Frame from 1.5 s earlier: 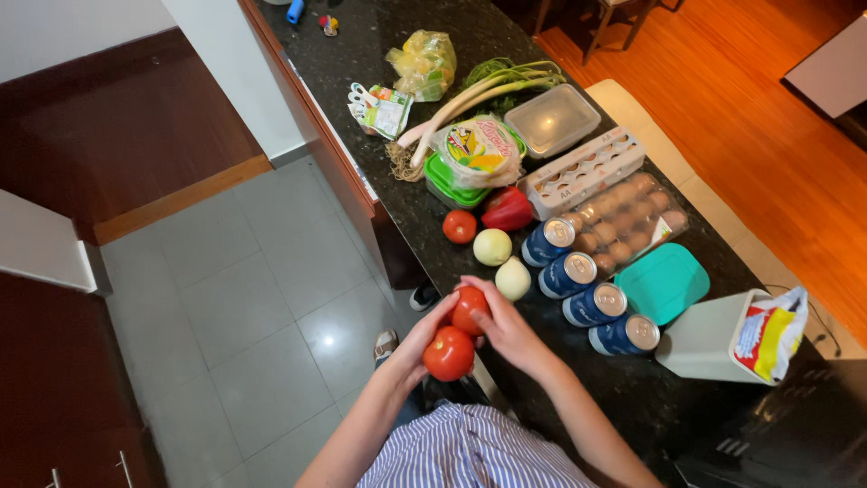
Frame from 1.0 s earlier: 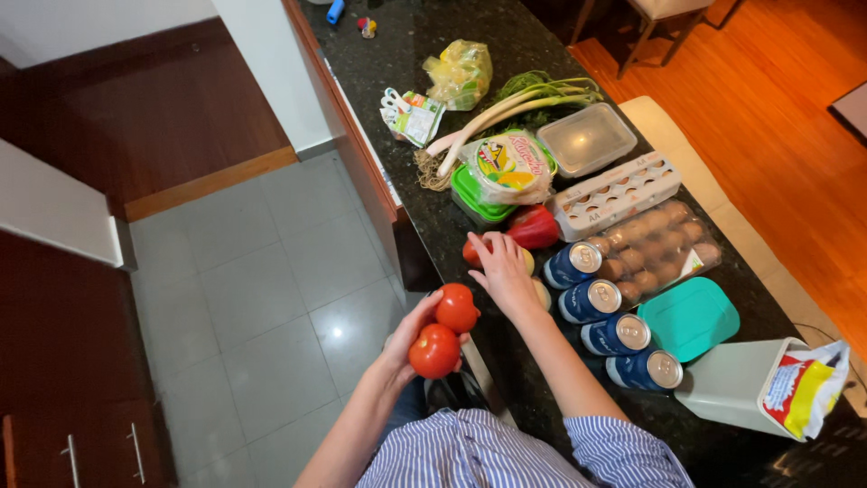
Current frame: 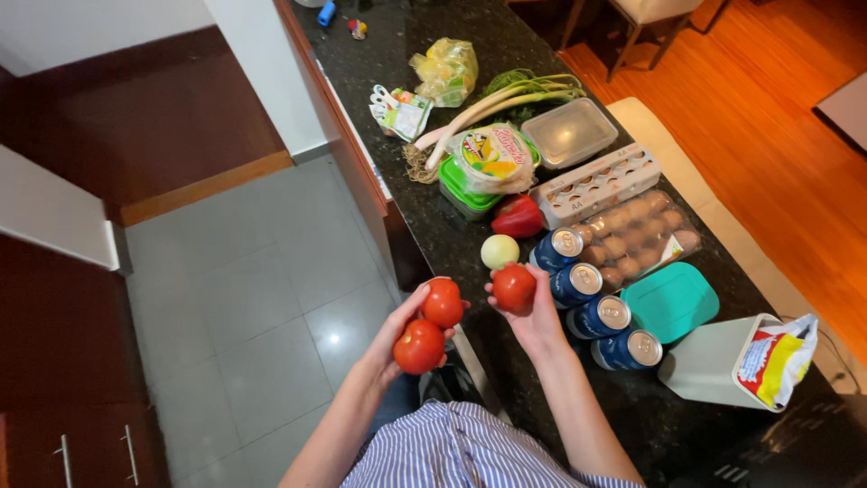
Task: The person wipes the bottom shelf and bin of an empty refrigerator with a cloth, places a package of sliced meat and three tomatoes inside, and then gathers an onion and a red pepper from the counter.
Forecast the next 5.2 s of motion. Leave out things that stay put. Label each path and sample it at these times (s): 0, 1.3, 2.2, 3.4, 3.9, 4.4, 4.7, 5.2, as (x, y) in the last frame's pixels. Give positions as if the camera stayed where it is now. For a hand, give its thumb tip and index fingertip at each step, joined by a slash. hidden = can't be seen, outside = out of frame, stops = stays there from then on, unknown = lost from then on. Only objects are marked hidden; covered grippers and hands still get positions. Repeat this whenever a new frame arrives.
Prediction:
large red tomato: (419, 347) (256, 393) outside outside outside outside outside outside
red tomato: (440, 302) (268, 337) outside outside outside outside outside outside
smaller red tomato: (513, 287) (360, 307) outside outside outside outside outside outside
left hand: (432, 288)/(442, 278) (245, 330)/(273, 315) outside outside outside outside outside outside
right hand: (526, 261)/(509, 264) (388, 259)/(368, 283) outside outside outside outside outside outside

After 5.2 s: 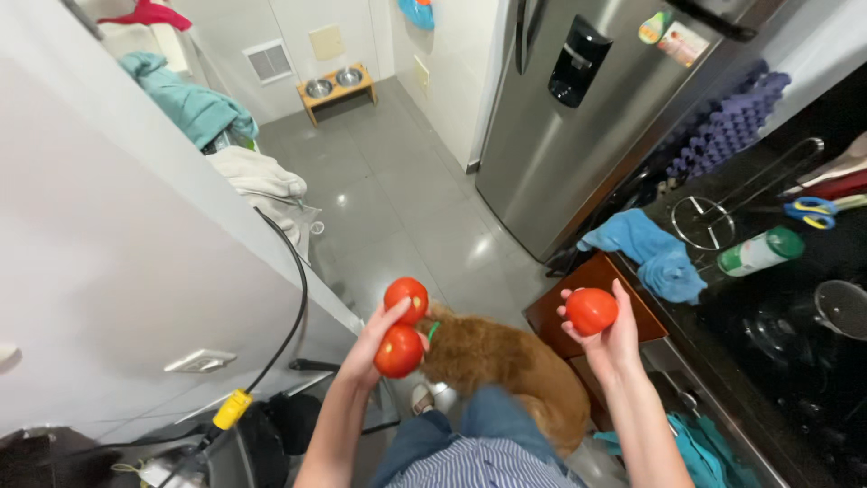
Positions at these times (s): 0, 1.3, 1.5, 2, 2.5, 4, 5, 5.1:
large red tomato: (397, 350) (452, 45) (456, 23) outside outside outside outside outside
red tomato: (405, 300) (450, 18) outside outside outside outside outside outside
smaller red tomato: (591, 310) (566, 19) (565, 23) outside outside outside outside outside
lower refrigerator door: (569, 129) (569, 129) (569, 129) (569, 129) (579, 60) (538, 67) (516, 80) (518, 81)
left hand: (408, 302)/(411, 289) (451, 9)/(453, 27) outside/(459, 6) outside outside outside outside outside
right hand: (613, 279)/(578, 292) outside outside/(551, 5) outside outside outside outside outside

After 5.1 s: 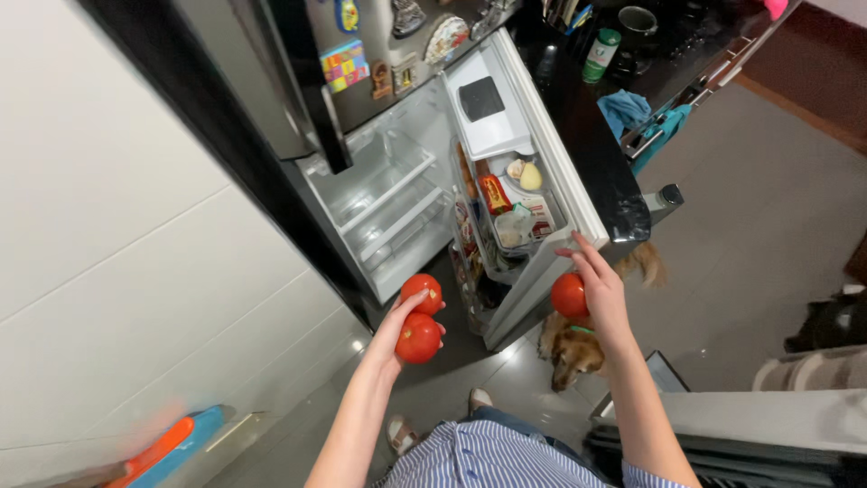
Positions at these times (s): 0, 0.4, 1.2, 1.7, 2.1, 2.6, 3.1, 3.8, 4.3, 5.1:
large red tomato: (417, 338) (473, 306) (448, 246) (431, 243) (419, 254) (419, 261) (410, 267) (401, 264) (396, 261) (383, 255)
red tomato: (421, 294) (472, 267) (454, 218) (435, 223) (420, 236) (412, 245) (404, 250) (405, 236) (403, 244) (390, 242)
smaller red tomato: (572, 294) (629, 254) (628, 181) (483, 232) (444, 237) (425, 240) (422, 244) (432, 245) (418, 225) (396, 213)
lower refrigerator door: (528, 203) (548, 198) (572, 190) (550, 212) stops
left hand: (428, 292)/(420, 286) (483, 266)/(470, 263) (463, 219)/(454, 221) (441, 224)/(437, 226) (424, 237)/(419, 237) (419, 240)/(409, 241) (410, 247)/(401, 247) (406, 245)/(407, 228) (411, 249)/(399, 238) (407, 247)/(409, 243)
right hand: (576, 259)/(569, 232) (638, 233)/(621, 223) (657, 189)/(649, 189) (498, 226)/(479, 236) (446, 230)/(442, 234) (425, 227)/(423, 232) (419, 233)/(421, 236) (430, 235)/(430, 241) (413, 235)/(420, 218) (422, 245)/(420, 252)

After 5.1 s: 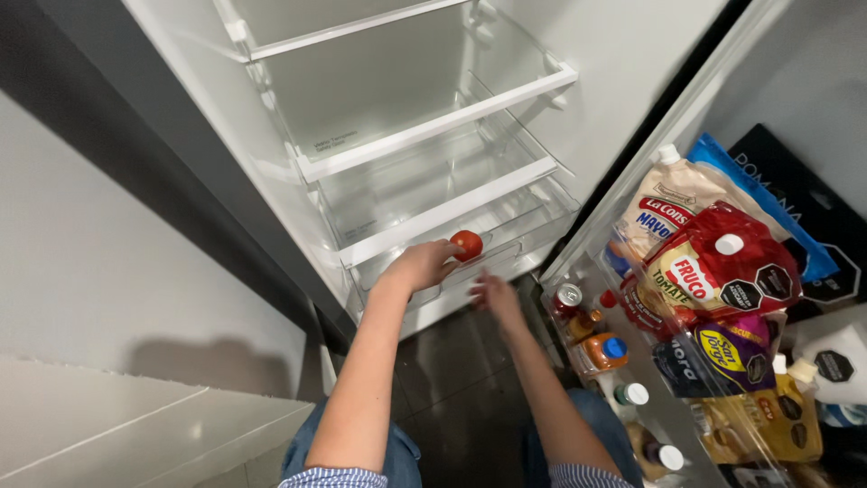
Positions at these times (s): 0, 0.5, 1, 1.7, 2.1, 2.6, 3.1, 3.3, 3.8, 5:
large red tomato: (396, 267) (380, 252) (380, 252) (380, 252) (380, 252) (380, 252) hidden hidden hidden hidden
clear plastic fridge drawer: (463, 248) (456, 231) (443, 241) (497, 152) (497, 152) (497, 152) hidden hidden hidden hidden
left hand: (456, 264)/(461, 256) (456, 244)/(472, 240) (472, 240)/(476, 230) (562, 310)/(583, 281) unknown
right hand: (485, 270)/(476, 282) (455, 250)/(450, 259) (458, 258)/(449, 260) (751, 229)/(751, 242) unknown

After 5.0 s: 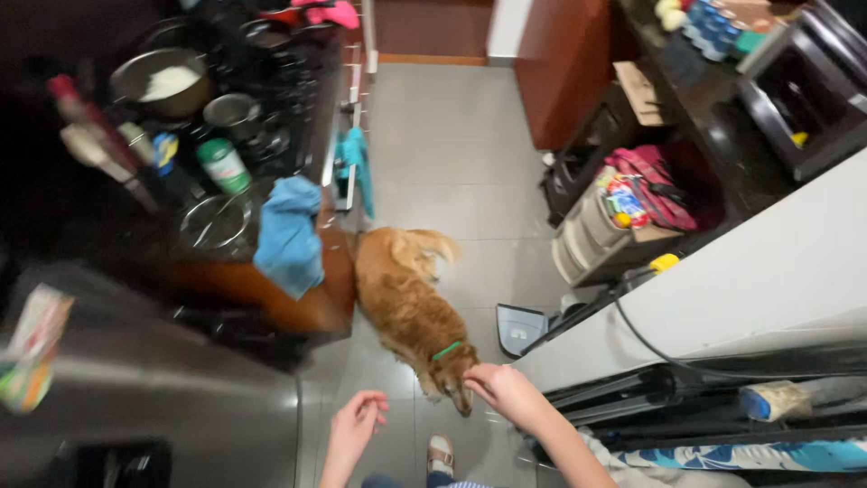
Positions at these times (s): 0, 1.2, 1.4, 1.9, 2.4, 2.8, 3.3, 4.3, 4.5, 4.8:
pointed peeled white onion: (673, 19) (673, 19) (673, 19) (673, 19) (673, 19) (673, 19) (673, 19) (672, 12) outside outside
left hand: (374, 404)/(385, 400) (394, 217)/(401, 225) (402, 191)/(408, 196) (515, 101)/(521, 104) (545, 62)/(549, 67) (553, 2)/(556, 6) outside outside outside outside
right hand: (465, 385)/(467, 385) (469, 173)/(472, 185) (484, 134)/(485, 146) (597, 95)/(594, 102) (624, 98)/(621, 103) (625, 24)/(624, 28) (638, 18)/(643, 16) (664, 20)/(681, 1) outside outside

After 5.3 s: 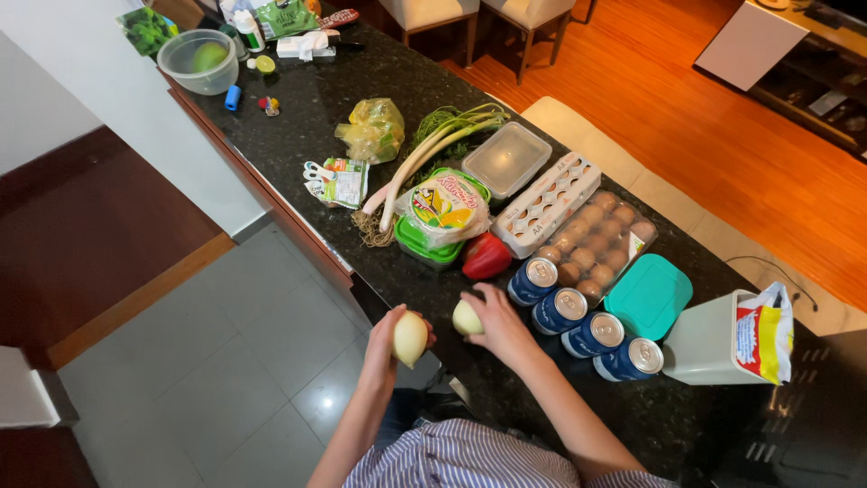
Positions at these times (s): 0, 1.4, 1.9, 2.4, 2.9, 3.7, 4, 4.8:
pointed peeled white onion: (409, 338) (399, 361) (399, 359) (400, 357) (392, 354) (368, 292) (340, 270) (363, 398)
round peeled white onion: (467, 317) (419, 321) (417, 320) (416, 317) (408, 315) (411, 266) (391, 255) (416, 427)
red bell pepper: (486, 256) (486, 256) (467, 272) (452, 290) (450, 303) (458, 278) (432, 274) outside
left hand: (405, 304)/(422, 316) (400, 332)/(410, 298) (401, 331)/(407, 296) (401, 330)/(406, 296) (388, 327)/(394, 294) (382, 261)/(408, 237) (356, 243)/(390, 224) (390, 406)/(435, 415)
right hand: (470, 343)/(463, 297) (470, 308)/(463, 264) (475, 308)/(469, 260) (440, 320)/(446, 273) (435, 323)/(448, 283) (469, 257)/(470, 249) (432, 270)/(445, 250) outside

